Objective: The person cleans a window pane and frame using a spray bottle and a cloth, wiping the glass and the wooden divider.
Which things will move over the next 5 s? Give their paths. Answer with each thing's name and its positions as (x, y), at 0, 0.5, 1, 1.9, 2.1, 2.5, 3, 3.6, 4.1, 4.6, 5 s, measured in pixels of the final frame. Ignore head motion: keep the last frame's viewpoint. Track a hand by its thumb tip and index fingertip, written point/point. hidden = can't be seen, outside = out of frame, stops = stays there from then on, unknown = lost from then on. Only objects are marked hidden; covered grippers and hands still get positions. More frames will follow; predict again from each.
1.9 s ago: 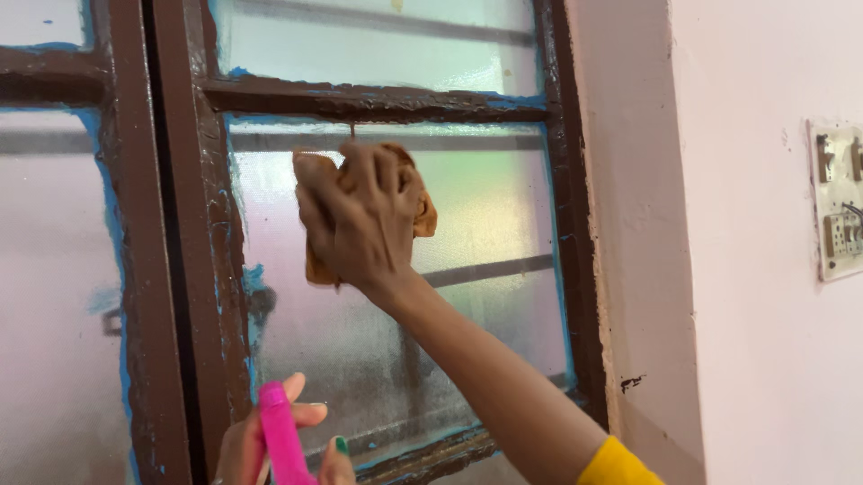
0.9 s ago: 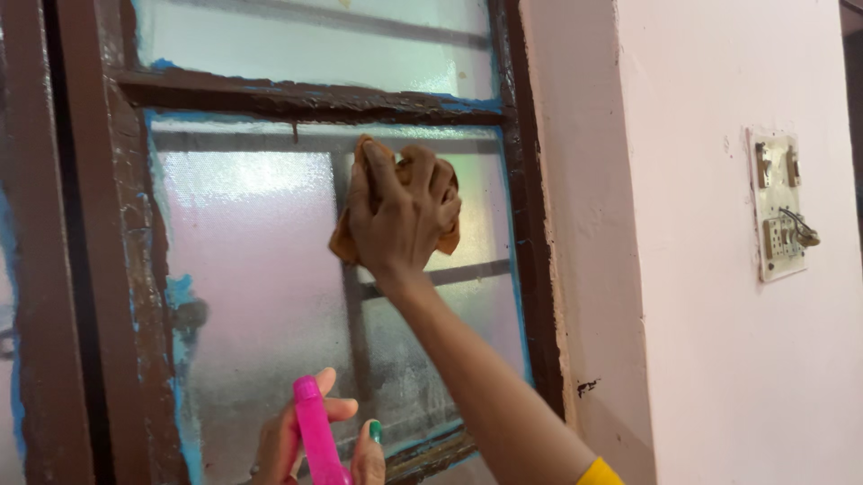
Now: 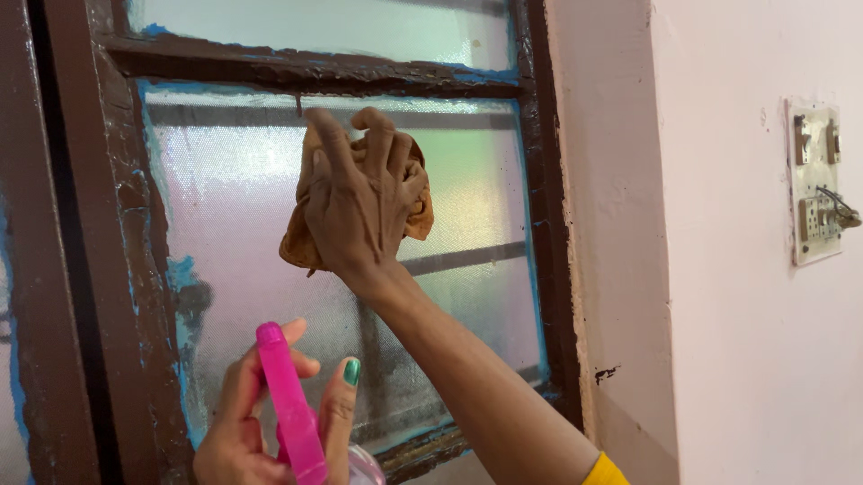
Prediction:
pink spray bottle: (310, 445) (281, 425) (212, 433) (213, 450) (211, 451) (223, 448) (280, 418) (315, 403) (336, 393) (336, 404) (331, 409)
brown cloth: (357, 195) (344, 191) (295, 188) (290, 170) (292, 174) (313, 175) (360, 186) (384, 206) (398, 215) (394, 219) (390, 228)
left hand: (345, 374)/(296, 341) (326, 346)/(277, 314) (268, 340)/(203, 290) (274, 357)/(215, 294) (273, 362)/(216, 296) (279, 356)/(224, 289) (331, 338)/(280, 280) (360, 330)/(314, 275) (379, 316)/(338, 267) (378, 328)/(335, 274) (376, 331)/(335, 278)
right hand: (322, 162)/(320, 122) (294, 171)/(280, 130) (227, 170)/(210, 133) (214, 154)/(196, 128) (223, 149)/(217, 123) (240, 154)/(229, 134) (295, 179)/(277, 154) (338, 193)/(325, 163) (347, 202)/(337, 173) (342, 203)/(334, 176) (336, 233)/(318, 207)

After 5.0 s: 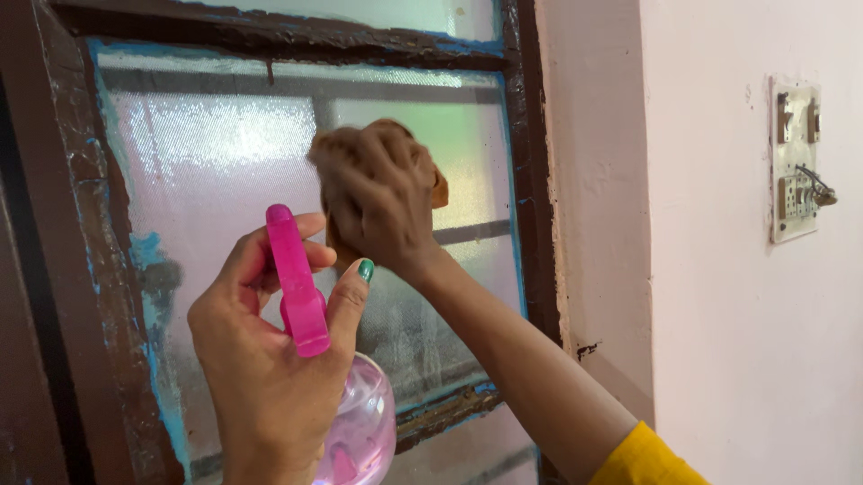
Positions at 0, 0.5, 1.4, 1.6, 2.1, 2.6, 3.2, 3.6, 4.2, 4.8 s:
pink spray bottle: (318, 346) (315, 353) (309, 351) (312, 350) (327, 342) (338, 340) (370, 335) (377, 338) (397, 340) (393, 358)
brown cloth: (376, 186) (365, 207) (377, 198) (386, 179) (384, 151) (372, 153) (419, 130) (420, 164) (446, 179) (444, 224)
left hand: (362, 274)/(321, 222) (356, 279)/(316, 231) (348, 282)/(313, 230) (352, 280)/(317, 224) (362, 274)/(338, 223) (376, 273)/(353, 226) (406, 266)/(389, 221) (413, 270)/(392, 226) (431, 275)/(412, 235) (424, 288)/(405, 250)
right hand: (322, 190)/(304, 161) (308, 226)/(294, 188) (335, 179)/(329, 154) (328, 155)/(320, 133) (359, 104)/(361, 92) (365, 178)/(343, 114) (402, 118)/(436, 103) (404, 153)/(436, 139) (434, 169)/(469, 152) (435, 218)/(468, 206)

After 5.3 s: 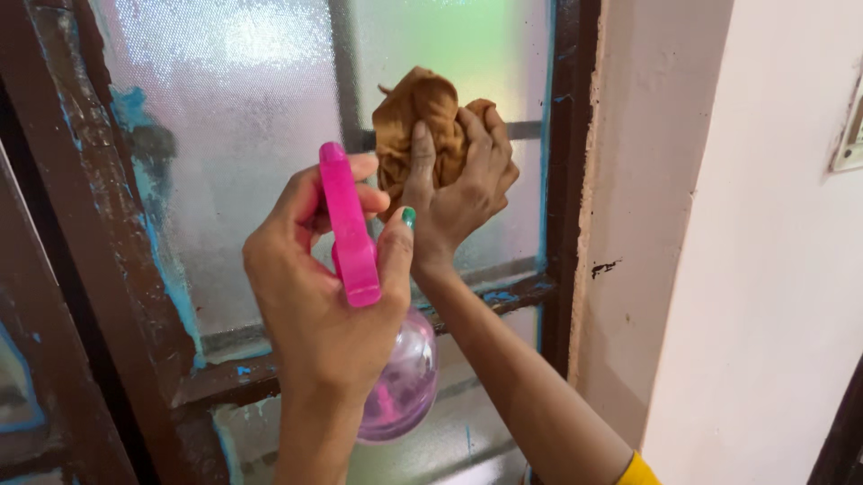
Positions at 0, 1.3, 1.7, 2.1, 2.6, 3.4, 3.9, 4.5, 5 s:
pink spray bottle: (368, 296) (320, 339) (273, 381) (256, 399) (219, 438) (174, 479) (206, 484) (285, 423) (353, 390)
brown cloth: (431, 141) (363, 155) (328, 204) (310, 184) (266, 199) (223, 297) (285, 276) (344, 262) (396, 252)
left hand: (399, 223)/(369, 163) (340, 272)/(305, 217) (296, 310)/(254, 260) (277, 338)/(238, 290) (242, 371)/(192, 319) (198, 400)/(151, 344) (224, 415)/(183, 363) (304, 369)/(274, 326) (366, 352)/(347, 306)
right hand: (419, 118)/(461, 106) (345, 140)/(385, 118) (313, 182)/(353, 155) (286, 158)/(336, 134) (243, 164)/(282, 154) (207, 295)/(230, 254) (269, 274)/(287, 250) (340, 290)/(341, 240) (397, 253)/(379, 233)

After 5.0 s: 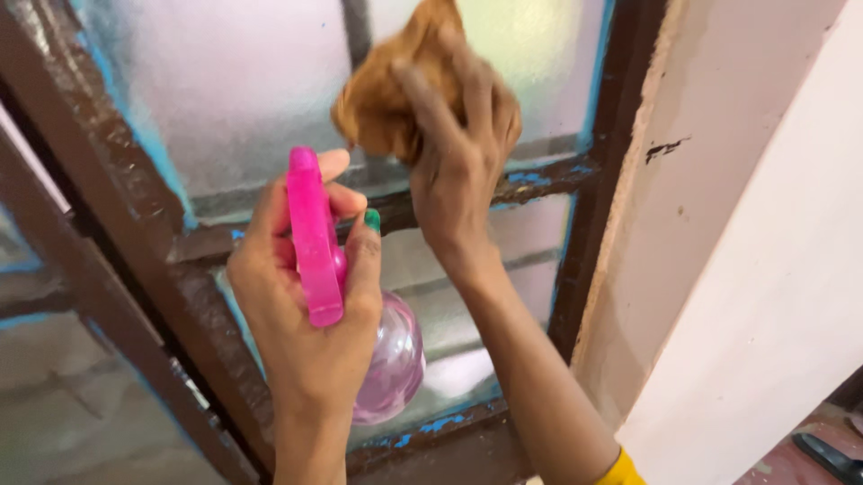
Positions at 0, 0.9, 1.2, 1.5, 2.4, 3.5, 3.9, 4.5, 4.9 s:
pink spray bottle: (341, 286) (360, 275) (297, 300) (231, 326) (144, 379) (308, 335) (389, 287) (494, 253) (540, 229)
brown cloth: (425, 92) (421, 71) (370, 95) (321, 107) (188, 115) (393, 109) (468, 99) (551, 95) (567, 67)
left hand: (364, 236)/(337, 164) (371, 232)/(338, 169) (305, 247)/(260, 181) (246, 272)/(195, 202) (172, 316)/(108, 239) (326, 283)/(295, 214) (421, 236)/(388, 187) (540, 188)/(498, 128) (612, 147)/(554, 154)
right hand: (426, 95)/(400, 53) (421, 87)/(399, 44) (373, 113)/(346, 78) (314, 130)/(285, 99) (185, 167)/(122, 121) (396, 144)/(355, 116) (483, 129)/(448, 93) (542, 119)/(536, 82) (574, 97)/(572, 48)

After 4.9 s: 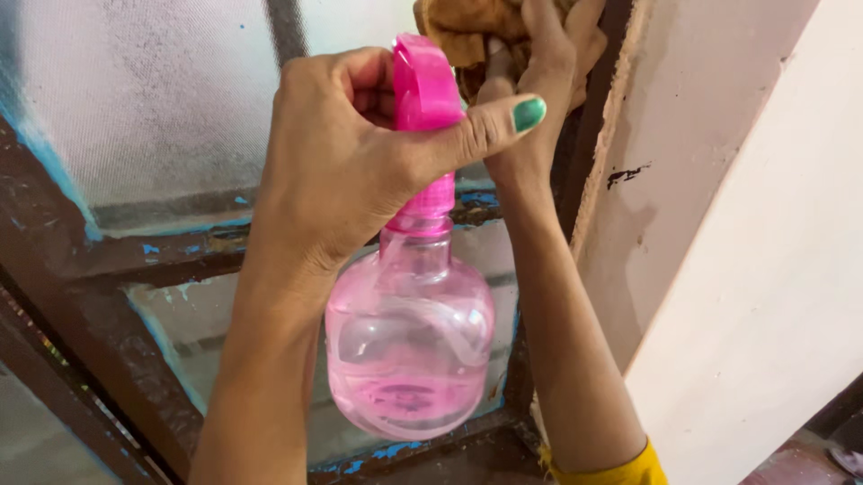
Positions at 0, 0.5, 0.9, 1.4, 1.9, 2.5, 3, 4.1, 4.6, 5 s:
pink spray bottle: (415, 242) (464, 291) (403, 326) (350, 413) (238, 475) outside outside outside outside outside
brown cloth: (492, 34) (489, 67) (483, 128) (492, 269) (351, 307) (307, 343) (339, 373) (407, 334) (416, 309) (444, 306)
left hand: (514, 121)/(441, 133) (550, 175)/(510, 169) (468, 289)/(416, 216) (409, 389)/(369, 305) (307, 422)/(238, 367) outside outside/(245, 461) (303, 477)/(290, 402) (320, 456)/(302, 415) (332, 456)/(337, 419)
right hand: (503, 75)/(498, 8) (474, 85)/(482, 40) (482, 138)/(478, 95) (481, 265)/(499, 239) (354, 326)/(351, 291) (308, 363)/(308, 327) (329, 397)/(340, 355) (402, 350)/(417, 314) (431, 312)/(442, 291) unknown

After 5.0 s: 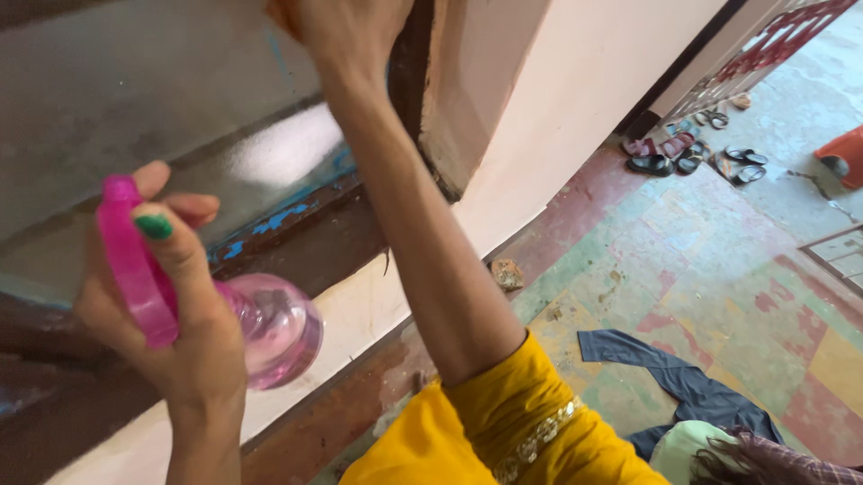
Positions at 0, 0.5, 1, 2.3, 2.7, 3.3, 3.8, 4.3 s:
pink spray bottle: (202, 296) (295, 254) (359, 202) (284, 208) (231, 214) (125, 268) (61, 321) outside
brown cloth: (300, 25) (350, 19) (388, 72) (331, 34) (283, 61) (139, 67) (40, 91) (7, 116)
left hand: (152, 223)/(166, 190) (275, 181)/(275, 170) (350, 157)/(339, 156) (272, 138)/(264, 140) (204, 146)/(210, 150) (84, 185)/(97, 179) (5, 226)/(21, 220) outside

